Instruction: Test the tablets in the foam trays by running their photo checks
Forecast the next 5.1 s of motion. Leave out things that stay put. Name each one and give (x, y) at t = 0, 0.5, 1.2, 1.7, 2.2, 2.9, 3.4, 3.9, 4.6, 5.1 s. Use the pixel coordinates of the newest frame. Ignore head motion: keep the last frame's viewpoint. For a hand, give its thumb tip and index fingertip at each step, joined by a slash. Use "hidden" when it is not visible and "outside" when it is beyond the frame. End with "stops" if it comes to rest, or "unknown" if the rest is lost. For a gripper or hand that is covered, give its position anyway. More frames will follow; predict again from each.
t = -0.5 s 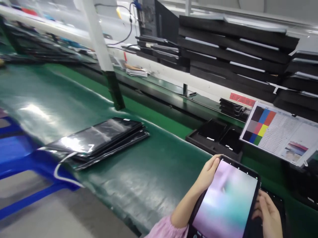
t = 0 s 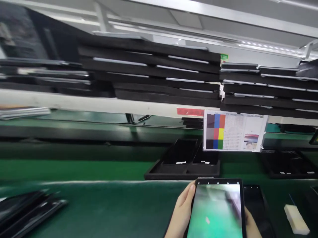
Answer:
black tablet: (218, 213) (228, 216) (248, 191) (247, 189) (247, 186) (238, 185) (218, 216) outside outside outside
small off-white block: (297, 219) (297, 219) (297, 219) (297, 219) (297, 219) (297, 219) (297, 219) (297, 219) (297, 219) (297, 211)
left hand: (196, 183)/(202, 181) (205, 192)/(208, 186) outside/(201, 205) outside/(199, 203) outside/(201, 203) outside/(196, 217) unknown

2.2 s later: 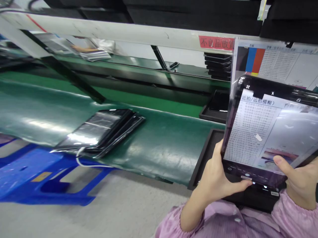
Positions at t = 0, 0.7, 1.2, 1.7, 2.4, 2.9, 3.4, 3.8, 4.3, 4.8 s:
black tablet: (270, 136) (260, 134) (237, 149) (221, 160) stops
small off-white block: (309, 169) (309, 169) (309, 169) (309, 169) (309, 169) (308, 165) (288, 165) (288, 165) (288, 165) (261, 158)
left hand: (248, 180)/(226, 137) (224, 160)/(221, 145) unknown
right hand: (270, 154)/(286, 143) (259, 151)/(271, 140) (276, 179)/(290, 154) (278, 173)/(290, 153) (301, 171)/outside (299, 167)/(308, 161) (282, 170)/(287, 161) (283, 171)/(287, 162) (283, 172)/(287, 161) (260, 165)/(261, 153)

